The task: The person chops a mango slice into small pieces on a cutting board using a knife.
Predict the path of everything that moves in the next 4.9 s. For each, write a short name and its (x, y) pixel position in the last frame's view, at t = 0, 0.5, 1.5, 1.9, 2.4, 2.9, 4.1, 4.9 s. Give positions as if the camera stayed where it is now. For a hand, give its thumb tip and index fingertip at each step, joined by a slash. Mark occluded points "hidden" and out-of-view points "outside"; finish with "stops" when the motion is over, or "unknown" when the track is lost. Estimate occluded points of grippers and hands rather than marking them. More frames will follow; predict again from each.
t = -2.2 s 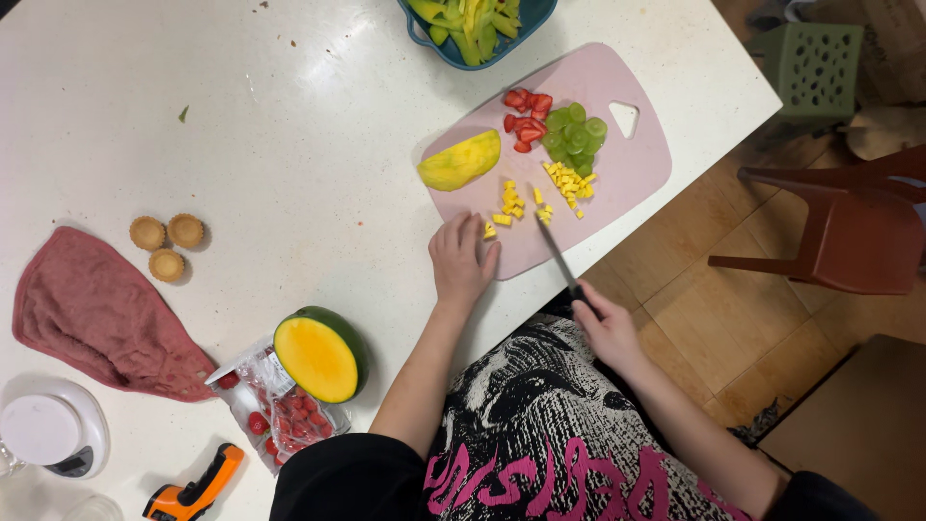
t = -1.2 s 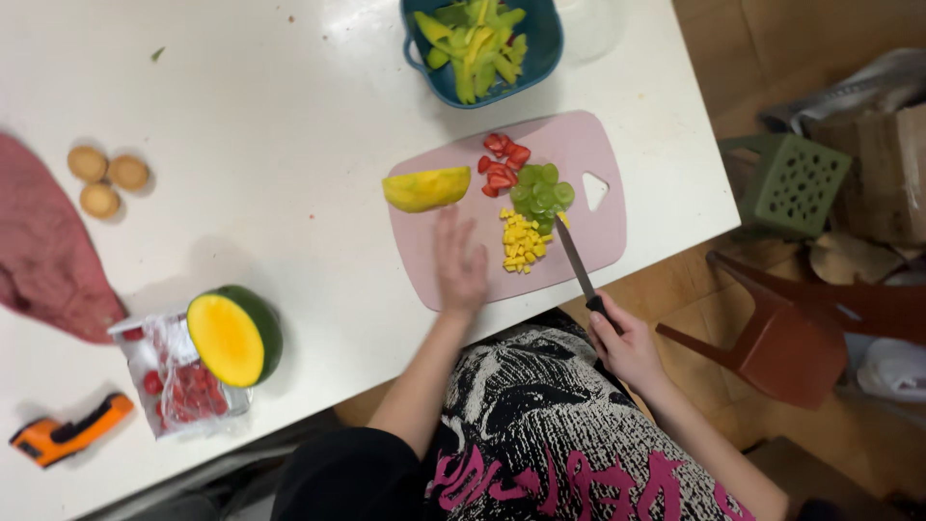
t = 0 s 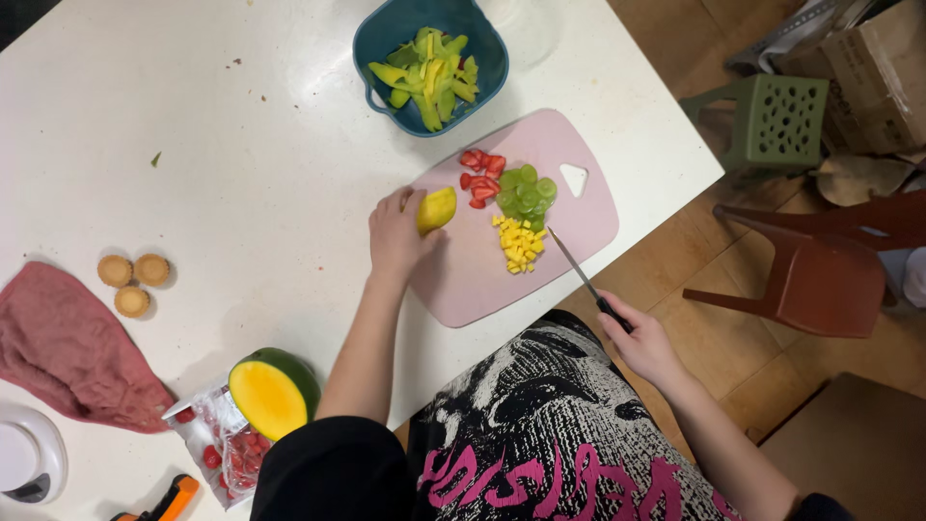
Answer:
black-handled knife: (584, 279) (536, 271) (483, 242) (478, 235) (466, 219) (502, 265) (567, 286) (525, 246)
large peeled mango wedge: (430, 211) (456, 224) (462, 234) (459, 231) (457, 229) (462, 229) (427, 235) (427, 235)
thin mango slice: hidden hidden hidden hidden hidden hidden (496, 213) (473, 242)
left hand: (436, 227)/(419, 186) (456, 243)/(443, 212) (486, 263)/(445, 217) (481, 256)/(447, 216) (481, 252)/(447, 214) (482, 253)/(446, 214) (489, 226)/(484, 218) (461, 241)/(463, 238)
right hand: (602, 321)/(599, 295) (551, 307)/(548, 284) (498, 271)/(493, 240) (495, 268)/(489, 237) (485, 251)/(481, 227) (526, 299)/(519, 274) (590, 328)/(581, 299) (541, 273)/(534, 251)

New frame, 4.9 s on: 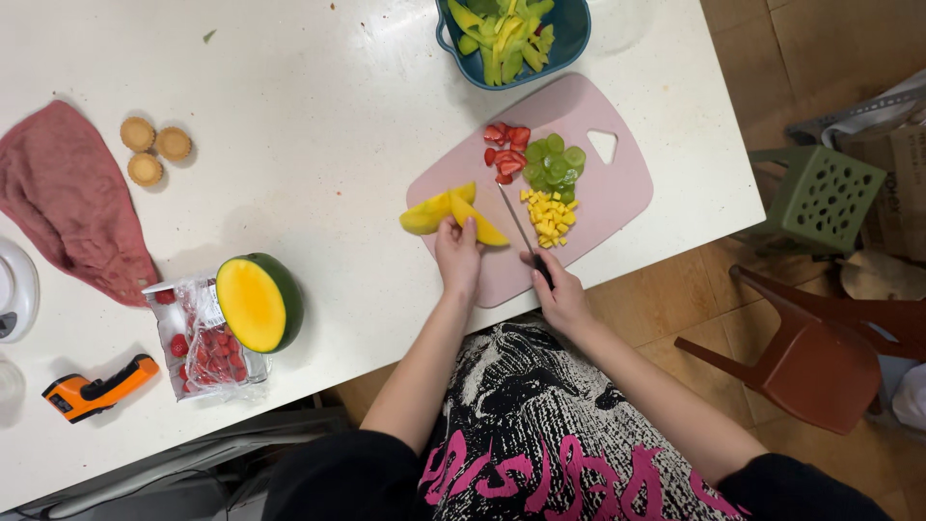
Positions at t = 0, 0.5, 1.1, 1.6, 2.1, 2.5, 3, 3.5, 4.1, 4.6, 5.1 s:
black-handled knife: (528, 242) (537, 248) (523, 248) (519, 240) (523, 255) (555, 313) (521, 246) (518, 248) (526, 268) (538, 276) (521, 259)
thin mango slice: (479, 223) (503, 238) (507, 227) stops
left hand: (467, 217)/(470, 216) (501, 238)/(475, 224) (509, 259)/(491, 219) (509, 254)/(494, 221) (504, 251)/(491, 220) (503, 248)/(489, 219) (500, 249)/(497, 231) stops
right hand: (535, 272)/(535, 250) (545, 287)/(545, 262) (534, 284)/(534, 256) (530, 272)/(531, 249) (533, 288)/(533, 266) (571, 351)/(570, 323) (532, 277)/(530, 253) (525, 278)/(526, 253) (536, 297)/(535, 274) (551, 313)/(550, 287) (530, 282)/(529, 258)

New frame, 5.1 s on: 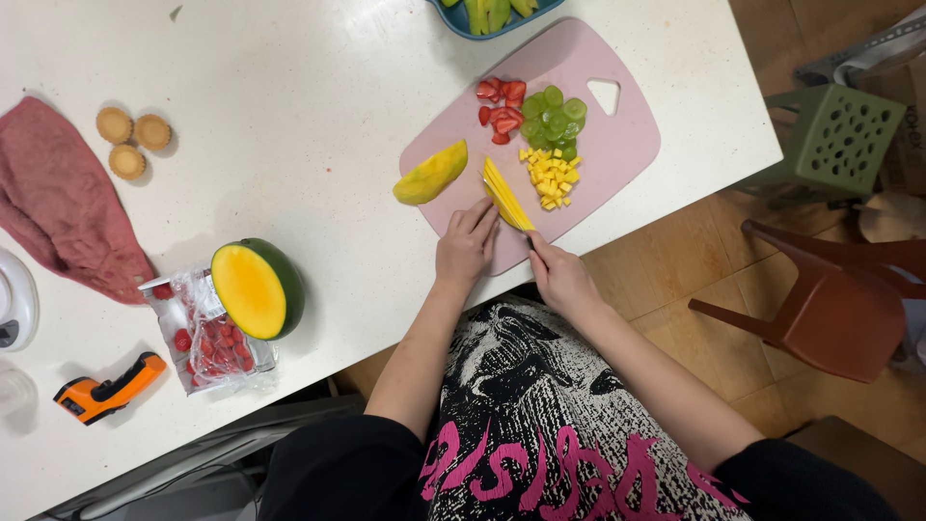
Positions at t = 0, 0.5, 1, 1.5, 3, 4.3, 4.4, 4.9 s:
black-handled knife: (521, 232) (521, 234) (557, 281) (593, 301) (518, 247) (507, 249) stops
thin mango slice: (506, 197) (506, 197) (506, 198) (517, 212) (480, 217) stops
left hand: (497, 226)/(496, 207) (505, 229)/(492, 205) (502, 227)/(492, 202) (496, 215)/(513, 199) (483, 227)/(477, 208) (483, 229)/(477, 207) stops
right hand: (532, 254)/(529, 229) (532, 259)/(529, 235) (579, 321)/(577, 296) (596, 343)/(598, 318) (525, 280)/(530, 257) (513, 284)/(519, 262) stops

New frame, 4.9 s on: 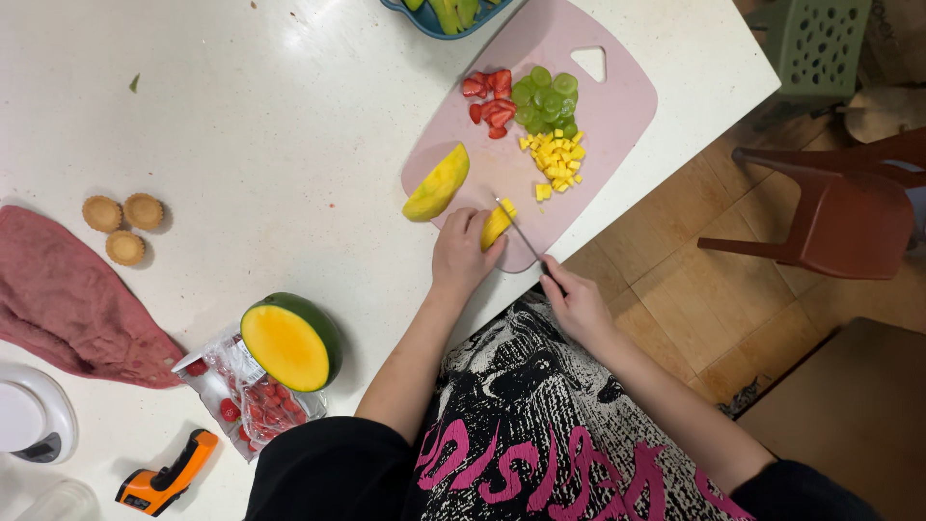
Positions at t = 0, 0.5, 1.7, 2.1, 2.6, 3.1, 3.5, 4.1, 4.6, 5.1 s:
left hand: (501, 239)/(487, 215) (498, 236)/(486, 217) (491, 248)/(478, 224) (491, 244)/(479, 223) (484, 251)/(476, 223) (486, 247)/(475, 224) (486, 246)/(477, 226) (486, 249)/(472, 231) (487, 249)/(475, 234) (496, 241)/(484, 225)
right hand: (544, 277)/(547, 253) (540, 277)/(542, 258) (537, 281)/(536, 255) (537, 281)/(535, 257) (548, 274)/(551, 253) (534, 285)/(534, 260) (530, 284)/(529, 258) (530, 287)/(529, 263) (538, 279)/(540, 255) (539, 279)/(538, 253)

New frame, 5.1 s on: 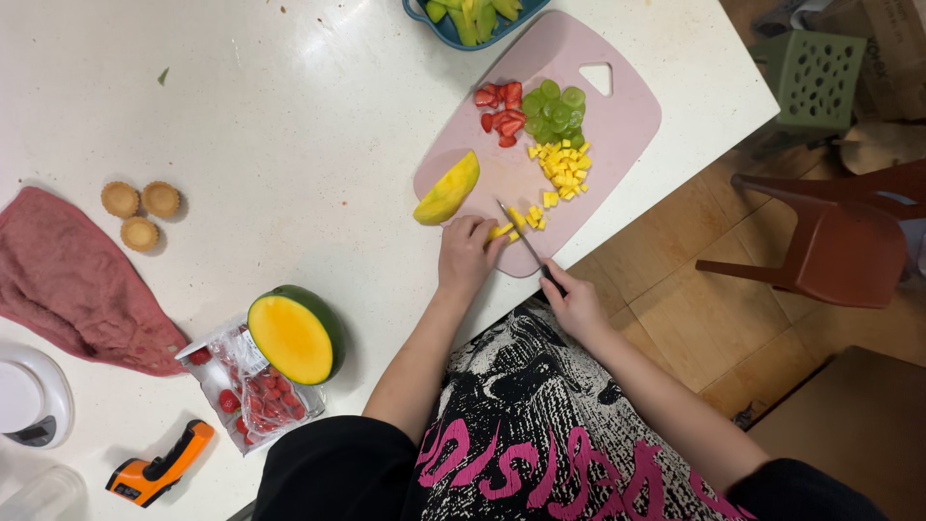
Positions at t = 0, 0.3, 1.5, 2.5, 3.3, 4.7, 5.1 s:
thin mango slice: (498, 232) (493, 234) (487, 237) (486, 239) (490, 234) (485, 246) (482, 243)
left hand: (504, 242)/(495, 225) (498, 249)/(488, 226) (492, 247)/(483, 233) (495, 253)/(482, 236) (504, 231)/(497, 226) (497, 248)/(475, 231) (494, 251)/(477, 240)

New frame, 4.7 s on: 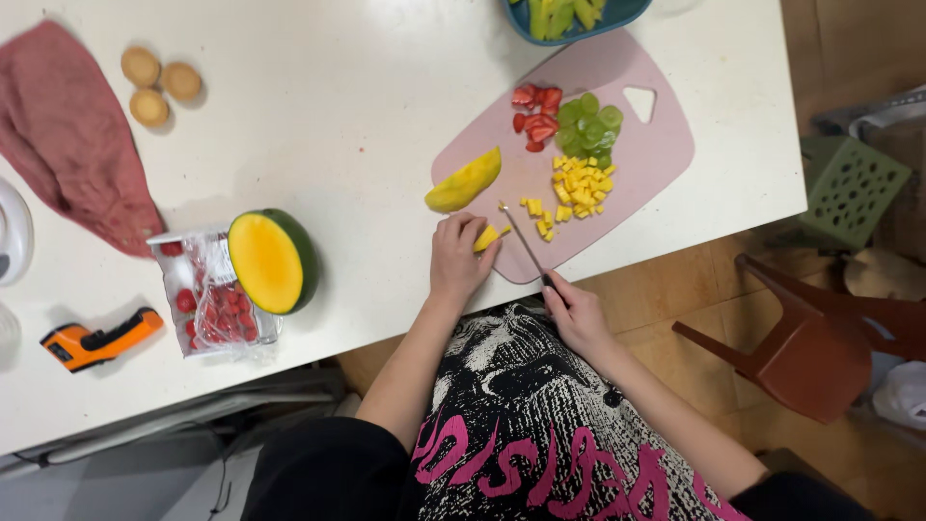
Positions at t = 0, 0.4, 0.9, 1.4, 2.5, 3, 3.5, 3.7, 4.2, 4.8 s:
left hand: (497, 243)/(482, 220) (493, 245)/(481, 229) (493, 248)/(482, 229) (494, 249)/(485, 229) (495, 243)/(484, 230) (491, 247)/(478, 231) (486, 244)/(479, 235) stops

